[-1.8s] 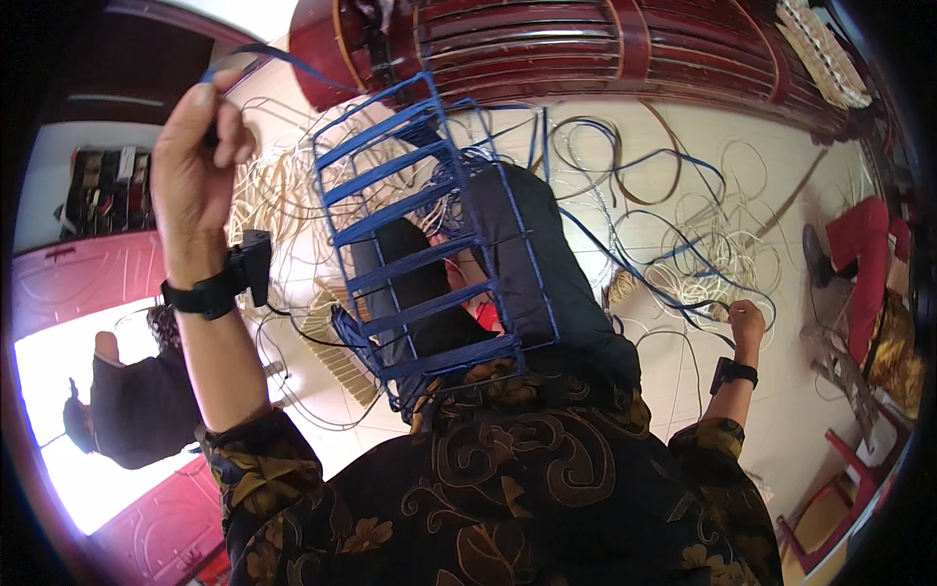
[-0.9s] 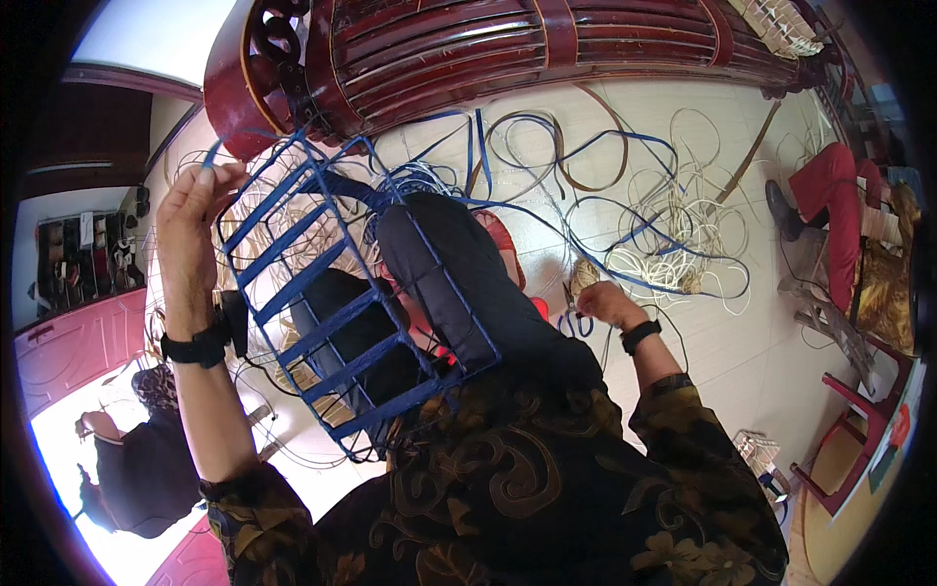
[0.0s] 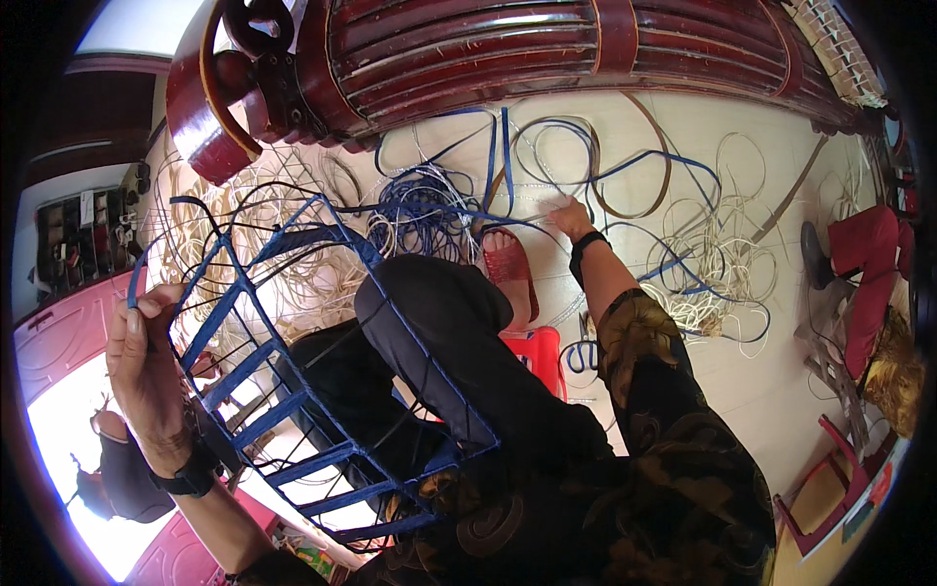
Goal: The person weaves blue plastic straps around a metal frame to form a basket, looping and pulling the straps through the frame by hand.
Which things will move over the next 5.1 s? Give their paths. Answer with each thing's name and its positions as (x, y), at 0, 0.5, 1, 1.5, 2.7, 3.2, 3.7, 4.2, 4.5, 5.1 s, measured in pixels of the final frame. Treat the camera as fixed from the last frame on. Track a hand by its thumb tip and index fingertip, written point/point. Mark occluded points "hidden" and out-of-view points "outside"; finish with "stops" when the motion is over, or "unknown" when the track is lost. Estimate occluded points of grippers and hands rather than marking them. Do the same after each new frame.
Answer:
bunch of blue plastic straps: (138, 275) (93, 280) outside (399, 577) hidden (168, 141) (200, 186) (174, 175) (101, 225) (217, 515)
left hand: (129, 331)/(154, 323) (94, 313)/(114, 282) (154, 502)/(300, 477) (312, 559)/(361, 547) unknown
right hand: (543, 209)/(556, 193) (745, 173)/(748, 142) unknown

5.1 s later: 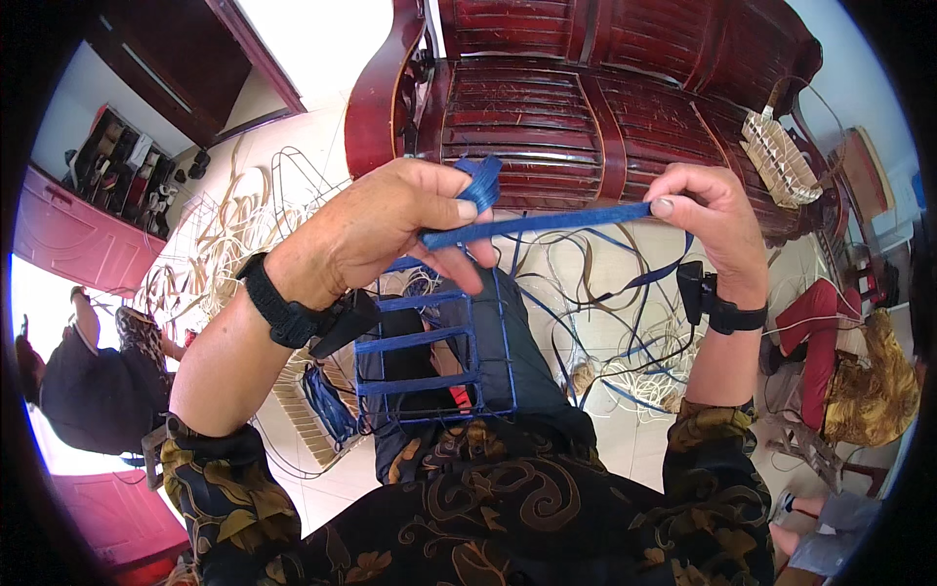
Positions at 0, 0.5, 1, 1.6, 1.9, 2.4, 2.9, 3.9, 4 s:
bunch of blue plastic straps: (490, 205) (444, 219) (425, 226) (375, 156) (314, 193) (281, 225) (392, 196) (285, 358) (284, 349)
left hand: (469, 203)/(488, 222) (412, 225)/(420, 252) (406, 237)/(412, 258) (305, 192)/(331, 150) (304, 202)/(361, 163) (129, 225)/(137, 248) (126, 328)/(121, 321) (143, 309)/(149, 327) (147, 313)/(152, 328)
right hand: (657, 208)/(652, 205) (599, 184)/(595, 188) (469, 232)/(448, 155) (418, 193)/(422, 221) (368, 239)/(378, 255) (453, 223)/(463, 218) (700, 147)/(695, 150) (325, 393)/(359, 386) (333, 383)/(369, 383)

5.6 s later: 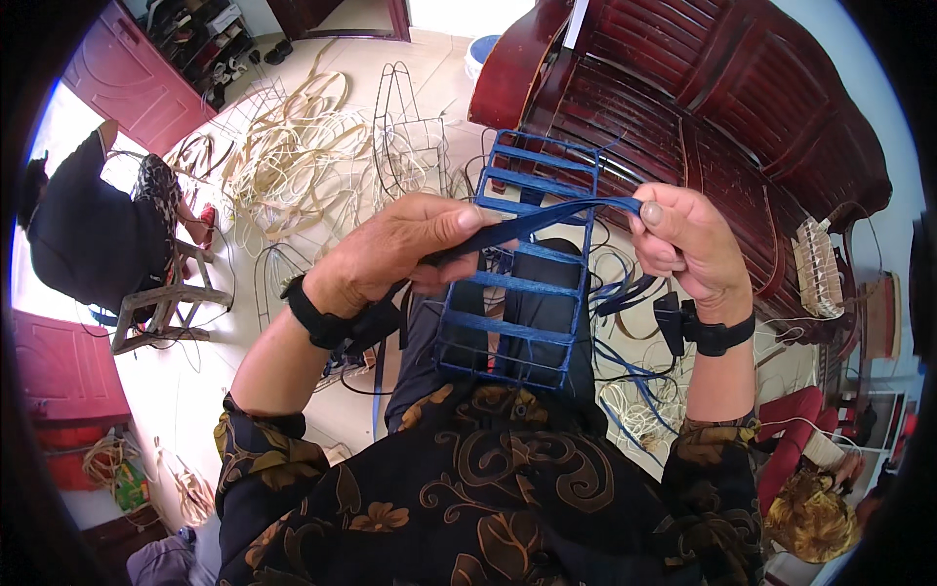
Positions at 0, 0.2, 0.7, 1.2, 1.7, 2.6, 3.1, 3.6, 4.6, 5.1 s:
bunch of blue plastic straps: (534, 221) (542, 234) (544, 262) (520, 177) (565, 240) (492, 194) (584, 247) (509, 195) (538, 257) (506, 202)
left hand: (482, 219)/(503, 249) (484, 239)/(497, 278) (467, 297)/(480, 334) (512, 170)/(561, 162) (550, 303)/(572, 292) (452, 128)/(581, 130) (548, 285)/(611, 348) (481, 224)/(583, 304) (562, 327)/(589, 313) (433, 270)/(579, 255)
right hand: (648, 204)/(640, 227) (664, 203)/(656, 222) (650, 224)/(638, 236) (572, 298)/(563, 313) (594, 326)/(581, 365) (570, 300)/(563, 309) (570, 262)/(639, 148) (560, 263)/(569, 224) (606, 361)/(603, 388) (576, 294)/(575, 295)

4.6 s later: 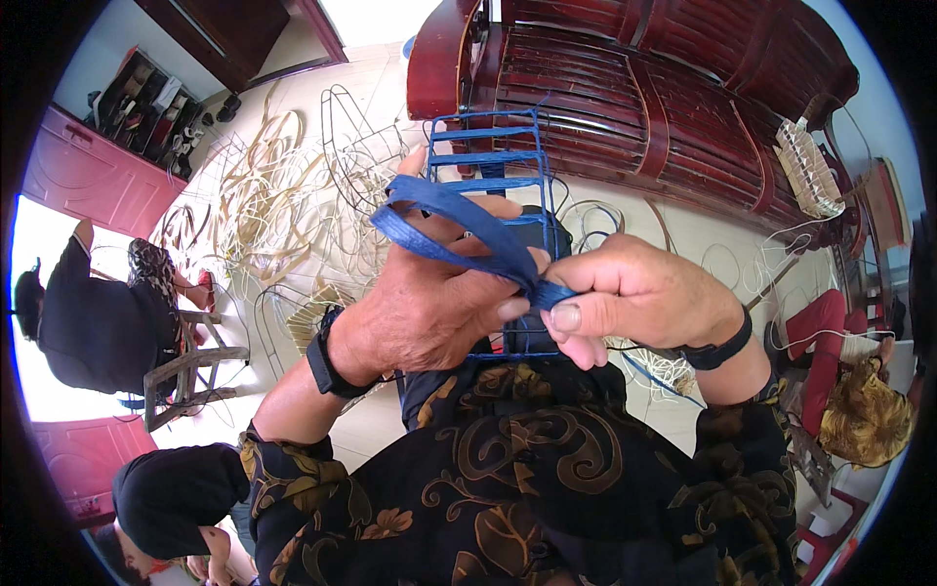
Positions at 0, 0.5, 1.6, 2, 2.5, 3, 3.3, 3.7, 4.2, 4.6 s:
bunch of blue plastic straps: (461, 227) (391, 187) (444, 189) (482, 264) (412, 187) (362, 191) (425, 214) (496, 280) (374, 111) (498, 230)
left hand: (511, 290)/(532, 268) (297, 266)/(383, 211) (487, 226)/(523, 186) (485, 346)/(507, 310) (306, 198)/(365, 90) (382, 193)/(398, 85) (495, 256)/(506, 157) (508, 347)/(543, 292) (495, 140)/(467, 38) (525, 319)/(569, 227)
right hand: (553, 313)/(566, 342) (518, 254)/(523, 255) (526, 294)/(537, 284) (538, 270)/(541, 251) (513, 218)/(497, 206) (494, 241)/(497, 255) (516, 313)/(528, 294) (554, 230)/(543, 222) (538, 266)/(530, 251) (586, 184)/(556, 187)

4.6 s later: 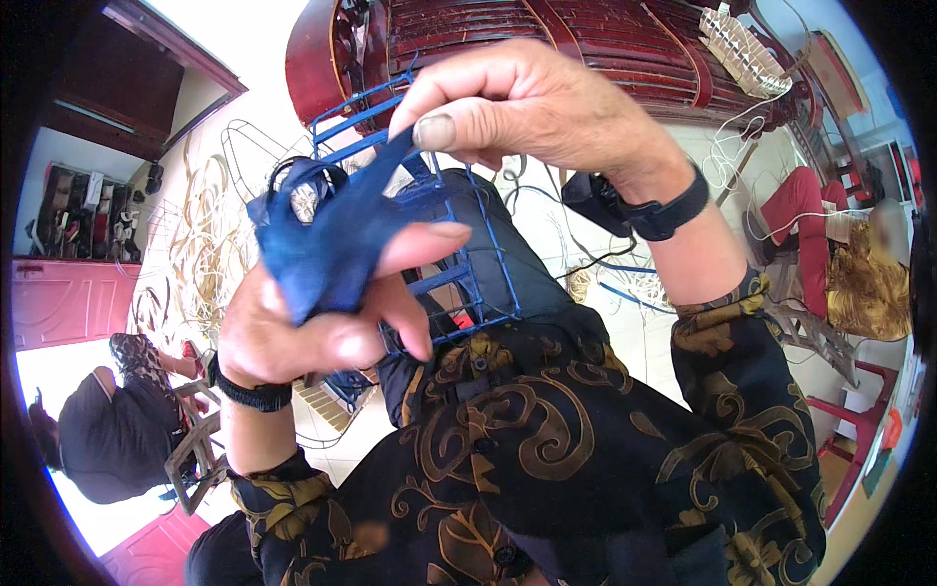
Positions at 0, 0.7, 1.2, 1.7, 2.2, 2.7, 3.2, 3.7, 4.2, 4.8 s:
bunch of blue plastic straps: (325, 242) (341, 232) (194, 260) (299, 351) (281, 313) (307, 285) (201, 309) (182, 328) (236, 280) (315, 266)
blue-wrapped metal basket frame: (417, 220) (417, 220) (417, 220) (417, 220) (417, 220) (417, 220) (417, 220) (383, 252) (400, 253) (400, 253)
left hand: (374, 334)/(413, 201) (416, 327)/(424, 230) (330, 372)/(163, 126) (292, 475)/(314, 339) (399, 385)/(326, 234) (383, 332)/(368, 271) (199, 333)/(209, 302) (128, 355)/(151, 350) (235, 268)/(274, 268) (362, 303)/(387, 299)
right hand: (410, 145)/(395, 159) (442, 218)/(413, 195) (384, 306)/(400, 288) (370, 288)/(387, 270) (409, 329)/(416, 312) (388, 269)/(382, 259) (417, 173)/(428, 114) (440, 232)/(401, 182) (461, 198)/(421, 164) (398, 204)/(292, 176)

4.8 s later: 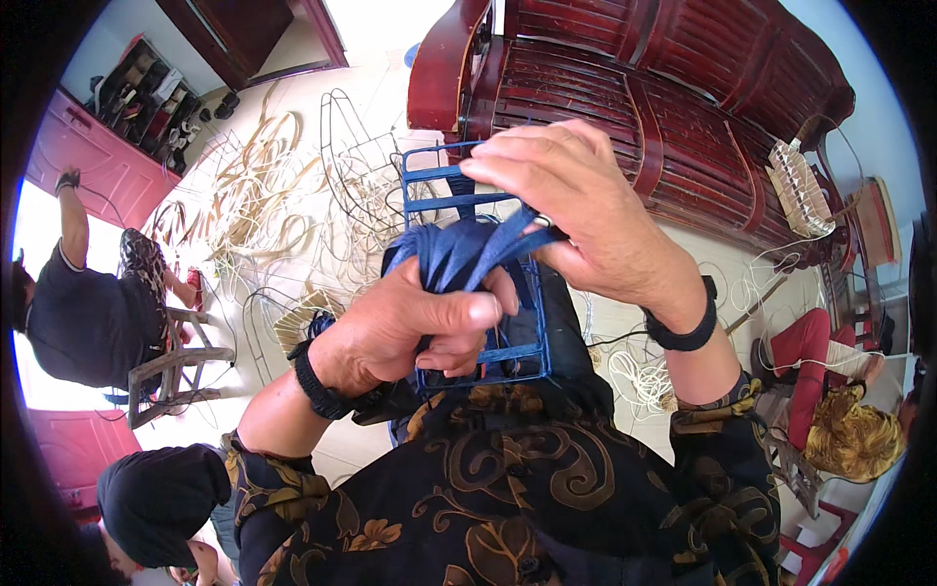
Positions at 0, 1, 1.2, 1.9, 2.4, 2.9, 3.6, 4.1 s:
bunch of blue plastic straps: (454, 256) (571, 177) (543, 134) (490, 100) (552, 163) (500, 149) (493, 200) (536, 275)
left hand: (498, 305)/(503, 310) (514, 145)/(523, 142) (437, 86)/(472, 100) (465, 60)/(490, 64) (570, 202)/(544, 184) (500, 142)/(495, 136) (495, 159)/(495, 177) (567, 259)/(555, 260)
right hand: (532, 237)/(474, 174) (679, 206)/(611, 81) (683, 134)/(637, 102) (558, 226)/(552, 194) (585, 261)/(581, 244) (643, 172)/(627, 148) (708, 149)/(699, 115) (553, 281)/(533, 197)

